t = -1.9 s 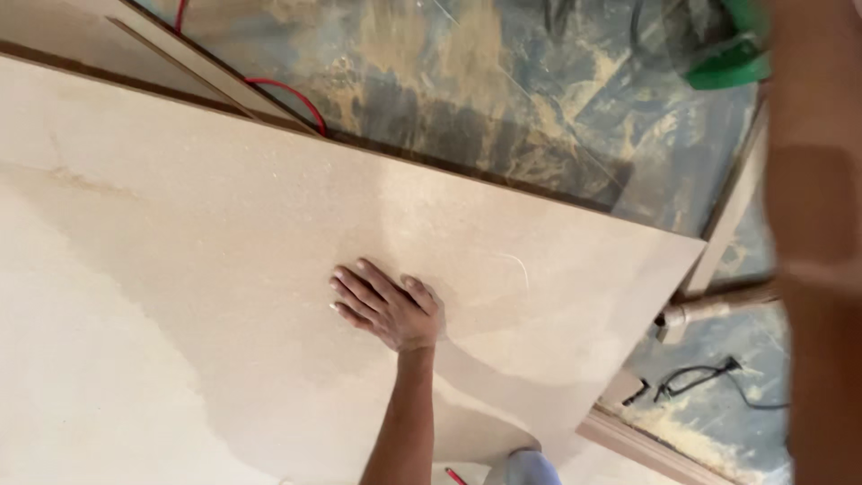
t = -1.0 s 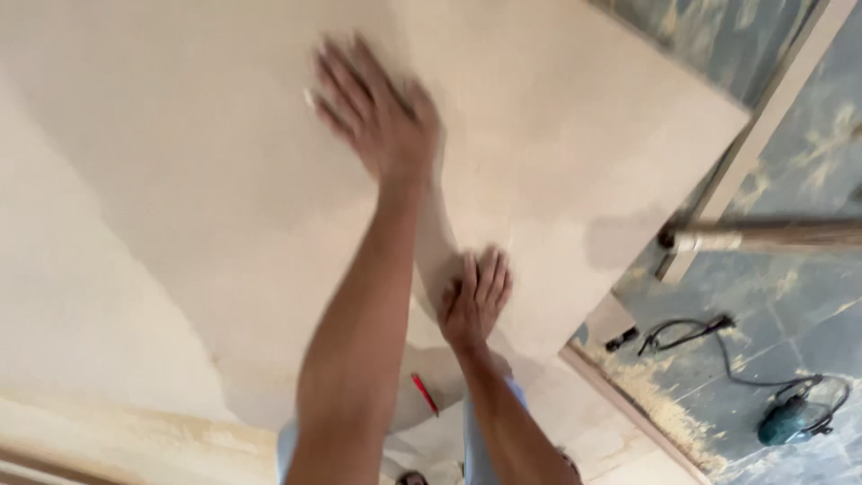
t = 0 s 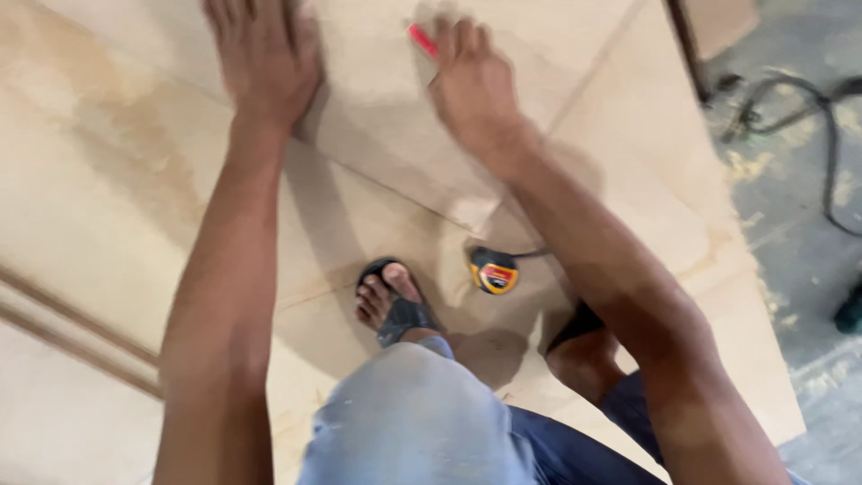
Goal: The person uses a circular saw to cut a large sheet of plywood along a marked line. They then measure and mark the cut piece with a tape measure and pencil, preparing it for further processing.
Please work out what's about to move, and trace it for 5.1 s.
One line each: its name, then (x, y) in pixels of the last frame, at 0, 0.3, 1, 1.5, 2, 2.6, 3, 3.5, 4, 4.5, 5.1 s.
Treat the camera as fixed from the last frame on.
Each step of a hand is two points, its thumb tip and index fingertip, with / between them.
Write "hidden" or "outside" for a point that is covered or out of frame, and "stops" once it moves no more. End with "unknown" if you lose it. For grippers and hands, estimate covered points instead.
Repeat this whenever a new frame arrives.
large plywood sheet: outside (359, 25) outside outside outside outside outside outside outside outside outside
red pencil: (427, 44) (471, 278) (572, 203) stops
right hand: (449, 75)/(443, 27) (475, 283)/(471, 244) (591, 100)/(635, 66) (485, 111)/(543, 80) outside outside outside outside outside outside outside

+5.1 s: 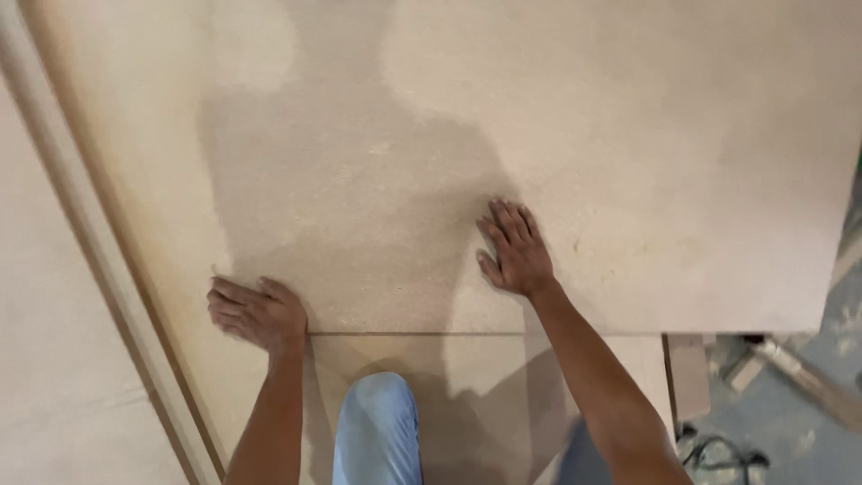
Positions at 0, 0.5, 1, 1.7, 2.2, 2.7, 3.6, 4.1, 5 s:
large plywood sheet: (532, 141) (507, 188) (516, 185) (525, 204) (492, 225) (474, 225) (476, 255) (452, 308) (452, 308)
red pencil: outside outside outside outside outside outside outside outside (613, 429)
yellow and black tape measure: outside outside outside outside outside outside outside outside (571, 450)
left hand: (267, 281)/(216, 282) (260, 271)/(224, 257) (257, 271)/(222, 256) (267, 314)/(230, 306) (283, 429)/(248, 424) (245, 399)/(222, 388) (379, 339)/(375, 314) (630, 418)/(636, 399) (576, 471)/(571, 447)
right hand: (483, 254)/(485, 219) (500, 237)/(522, 201) (557, 241)/(592, 219) (722, 290)/(706, 304) (721, 289)/(702, 297) (696, 256)/(678, 263) (585, 306)/(614, 280) (682, 416)/(686, 401) (595, 417)/(596, 406)

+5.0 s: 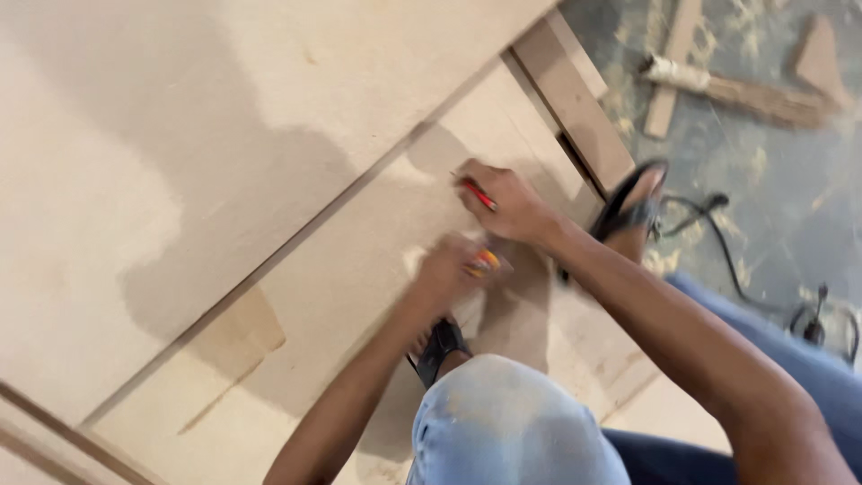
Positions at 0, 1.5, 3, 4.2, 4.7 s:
red pencil: (478, 194) (389, 108) (366, 119) (340, 138) (344, 136)
yellow and black tape measure: (483, 261) (387, 123) (360, 130) (341, 151) (345, 150)
left hand: (486, 274)/(479, 257) (102, 357)/(113, 346) (135, 310)/(163, 312) stops
right hand: (461, 197)/(461, 187) (375, 135)/(381, 114) (362, 135)/(348, 121) (335, 159)/(329, 148) (336, 158)/(331, 147)

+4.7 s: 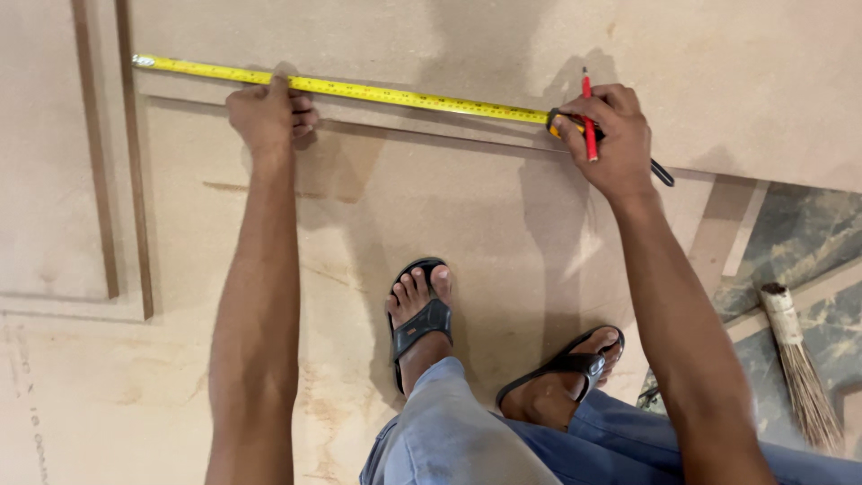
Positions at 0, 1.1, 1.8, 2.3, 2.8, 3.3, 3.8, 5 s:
red pencil: (589, 116) (615, 98) (592, 94) (653, 104) (653, 108) (607, 96) (542, 96) (545, 120)
yellow and black tape measure: (566, 125) (586, 124) (566, 118) (624, 124) (624, 129) (578, 123) (596, 124) (588, 118)
left hand: (279, 71)/(295, 95) (424, 137)/(414, 98) (452, 144)/(444, 101) (451, 143)/(445, 101) (450, 144)/(444, 103) (488, 151)/(486, 108) (527, 162)/(527, 119) (394, 147)/(388, 104)
right hand: (557, 123)/(564, 112) (573, 123)/(601, 89) (551, 118)/(580, 88) (608, 123)/(640, 95) (609, 128)/(641, 97) (565, 122)/(598, 85) (536, 90)/(530, 67) (517, 109)/(511, 100)

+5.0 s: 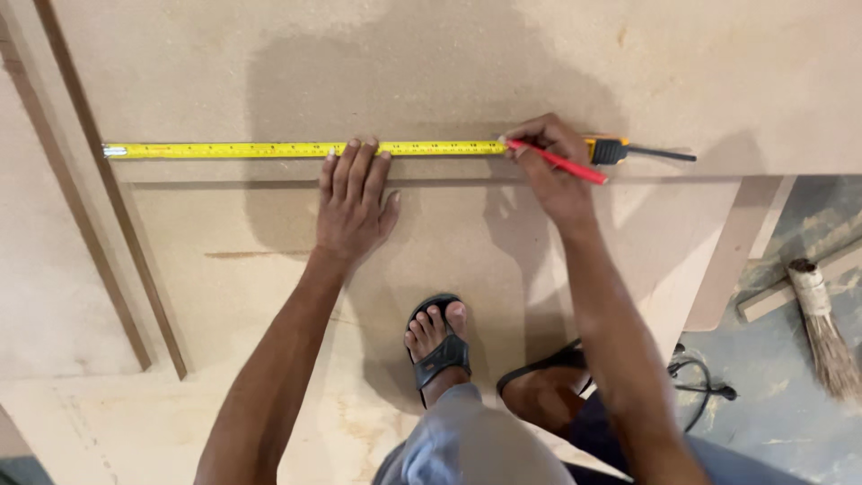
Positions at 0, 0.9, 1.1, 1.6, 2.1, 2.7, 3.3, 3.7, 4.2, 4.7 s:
red pencil: (555, 160) (481, 150) (472, 152) (470, 156) (471, 151) (471, 145) stops
yellow and black tape measure: (603, 151) (546, 154) (539, 155) (540, 150) stops
right hand: (524, 149)/(516, 141) (447, 144)/(444, 138) (441, 144)/(440, 138) stops

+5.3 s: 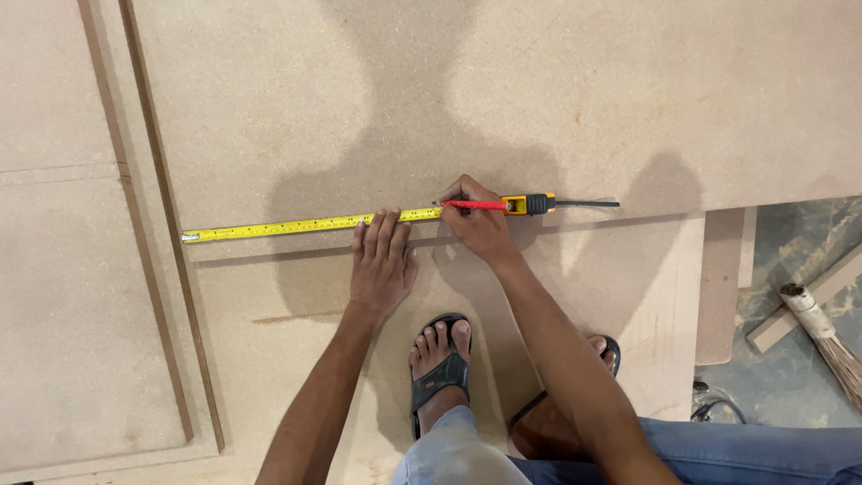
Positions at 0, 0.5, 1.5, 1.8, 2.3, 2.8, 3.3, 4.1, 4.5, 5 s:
red pencil: (473, 205) (472, 204) (474, 204) (474, 204) (474, 204) (473, 205) (482, 204) (540, 207) (540, 208) (521, 213)
yellow and black tape measure: (528, 203) (529, 204) (529, 204) (529, 204) (529, 204) (528, 204) (532, 203) (579, 201) (577, 203) (568, 206)
left hand: (412, 250)/(405, 222) (410, 250)/(405, 222) (412, 249)/(405, 221) (412, 250)/(405, 222) (412, 251)/(405, 222) (412, 251)/(405, 223) (411, 251)/(404, 224) (431, 256)/(434, 231) (453, 253)/(460, 227) (455, 257)/(463, 230)
right hand: (447, 205)/(448, 203) (447, 205)/(447, 202) (447, 206)/(448, 202) (447, 205)/(448, 202) (448, 205)/(448, 202) (447, 206)/(448, 202) (453, 207)/(453, 203) (511, 202)/(510, 199) (511, 205)/(510, 199) (490, 206)/(495, 201)

